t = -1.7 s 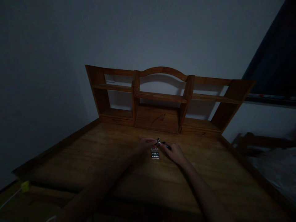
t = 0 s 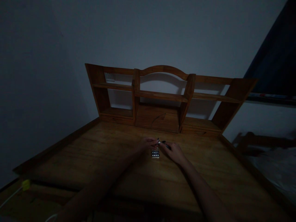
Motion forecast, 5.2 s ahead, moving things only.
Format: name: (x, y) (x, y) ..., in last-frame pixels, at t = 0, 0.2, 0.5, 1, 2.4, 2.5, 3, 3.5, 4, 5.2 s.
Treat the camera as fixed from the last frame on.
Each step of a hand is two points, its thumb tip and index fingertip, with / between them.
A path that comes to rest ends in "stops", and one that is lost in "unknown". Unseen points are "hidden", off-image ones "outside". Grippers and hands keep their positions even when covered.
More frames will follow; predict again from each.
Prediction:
silver and black razor handle: (165, 144) (165, 145) (165, 144) (165, 144) (166, 142) (169, 139) (171, 136) (217, 146) (245, 172) (245, 177)
dark razor cartridge head: (158, 141) (158, 141) (158, 141) (158, 141) (160, 137) (163, 135) (167, 129) (210, 138) (234, 163) (232, 162)
clear razor blade case: (155, 154) (155, 154) (155, 154) (155, 154) (155, 154) (155, 154) (155, 154) (180, 165) (233, 174) (232, 174)
white toothbrush with dark bristles: hidden hidden hidden hidden hidden hidden (154, 145) (154, 145) (154, 145) (167, 152)
left hand: (159, 141)/(159, 143) (157, 140)/(159, 143) (157, 140)/(159, 142) (158, 140)/(158, 142) (157, 138)/(158, 140) (159, 143)/(160, 143) (156, 157)/(157, 147) (181, 170)/(181, 159) (238, 182)/(230, 169) (170, 151)/(167, 151)
right hand: (162, 144)/(161, 147) (162, 145)/(162, 147) (163, 144)/(161, 147) (163, 144)/(161, 147) (166, 142)/(166, 144) (168, 140)/(169, 141) (172, 137)/(171, 137) (219, 152)/(217, 149) (243, 173)/(240, 172) (264, 176)/(255, 180)

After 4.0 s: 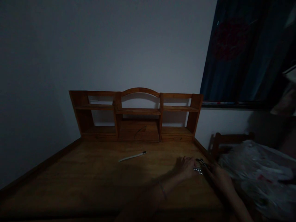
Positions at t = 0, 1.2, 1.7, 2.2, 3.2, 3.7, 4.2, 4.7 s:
white toothbrush with dark bristles: (133, 157) (145, 161) (191, 173) stops
left hand: (201, 176)/(196, 167) (148, 161)/(145, 161) (192, 170)/(191, 169) (185, 158)/(181, 162) (133, 153)/(134, 155) (132, 151)/(135, 151) (133, 152)/(132, 153) (128, 147)/(130, 152)
right hand: (205, 167)/(205, 168) (217, 167)/(215, 172) (218, 166)/(217, 175) (221, 166)/(217, 174) (141, 156)/(139, 155) (145, 153)/(144, 154) stops

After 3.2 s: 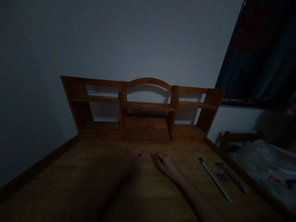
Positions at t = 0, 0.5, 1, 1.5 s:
left hand: (145, 155)/(146, 157) (145, 154)/(147, 153) (144, 154)/(143, 154) (140, 149)/(141, 154)

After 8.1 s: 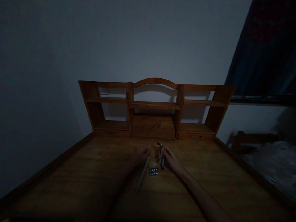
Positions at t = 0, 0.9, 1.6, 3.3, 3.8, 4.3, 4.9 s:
silver and black razor handle: (162, 157) (162, 154) (164, 154) (171, 149) (174, 147) (172, 149) (171, 149)
dark razor cartridge head: (159, 144) (155, 150) (156, 151) (157, 157) (154, 164) stops
left hand: (150, 150)/(149, 154) (155, 148)/(157, 152) (156, 149)/(158, 152) (158, 155)/(158, 156) (155, 162)/(153, 161) stops
right hand: (164, 149)/(161, 154) (161, 154)/(161, 155) (161, 154)/(160, 155) (168, 147)/(168, 154) (172, 146)/(171, 152) (170, 147)/(170, 154) (170, 147)/(170, 153)

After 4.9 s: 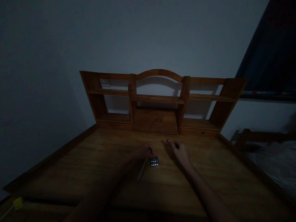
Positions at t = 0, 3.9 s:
left hand: (156, 157)/(154, 155) (144, 191)/(145, 191)

